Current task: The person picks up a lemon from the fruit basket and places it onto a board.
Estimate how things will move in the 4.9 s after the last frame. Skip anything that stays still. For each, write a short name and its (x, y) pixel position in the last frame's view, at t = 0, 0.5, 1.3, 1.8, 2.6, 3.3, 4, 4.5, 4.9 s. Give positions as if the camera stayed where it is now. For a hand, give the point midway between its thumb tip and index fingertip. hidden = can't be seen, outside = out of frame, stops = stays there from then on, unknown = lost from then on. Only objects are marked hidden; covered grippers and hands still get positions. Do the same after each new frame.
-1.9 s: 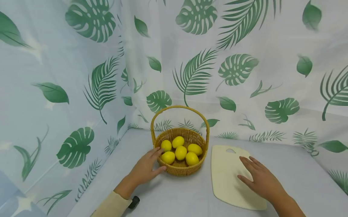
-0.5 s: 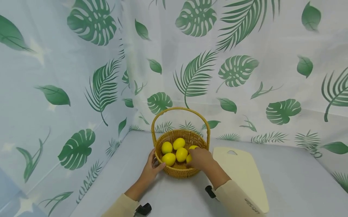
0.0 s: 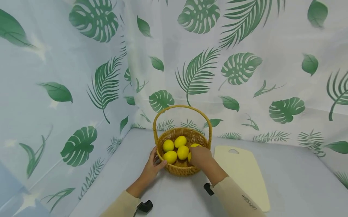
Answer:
yellow lemon: (190, 157) (189, 155) (199, 155) (211, 156) (220, 157) (221, 154) stops
right hand: (196, 159) (196, 153) (205, 154) (217, 155) (226, 156) (227, 153) stops

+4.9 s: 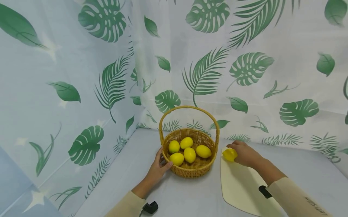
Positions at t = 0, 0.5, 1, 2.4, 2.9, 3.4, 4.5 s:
right hand: (236, 153) (234, 157) (217, 156) (202, 150) (202, 149) (202, 151) (204, 152)

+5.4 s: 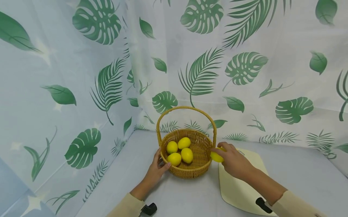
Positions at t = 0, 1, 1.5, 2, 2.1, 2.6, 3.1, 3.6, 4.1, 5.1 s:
yellow lemon: (217, 156) (241, 160) (248, 160) (249, 160) (249, 159) (249, 159) (248, 158) (248, 157) (251, 158) (251, 158)
right hand: (223, 156) (247, 160) (253, 159) (254, 158) (254, 158) (254, 158) (253, 158) (252, 157) (242, 155) (210, 153)

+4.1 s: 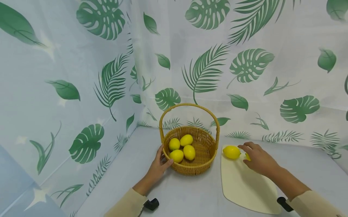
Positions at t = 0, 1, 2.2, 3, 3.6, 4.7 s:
right hand: (245, 154) (212, 151) (193, 150) (193, 150) (193, 150) (200, 150)

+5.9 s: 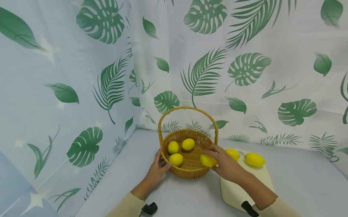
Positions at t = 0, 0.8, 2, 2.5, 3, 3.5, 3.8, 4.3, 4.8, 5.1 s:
yellow lemon: (208, 160) (224, 170) (230, 171) (232, 172) (231, 172) (230, 171) (229, 170) (228, 170) (233, 167) (233, 167)
right hand: (212, 160) (228, 171) (235, 170) (238, 172) (238, 172) (236, 170) (235, 169) (233, 169) (222, 162) (211, 160)

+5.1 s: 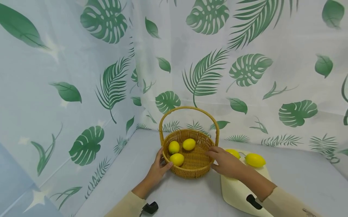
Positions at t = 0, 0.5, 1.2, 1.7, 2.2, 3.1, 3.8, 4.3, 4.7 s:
yellow lemon: (189, 145) (189, 145) (189, 145) (187, 144) (186, 147) (189, 153) (193, 153) (193, 152) (197, 152)
right hand: (212, 160) (202, 154) (198, 150) (194, 147) (192, 147) (194, 150) (200, 152) stops

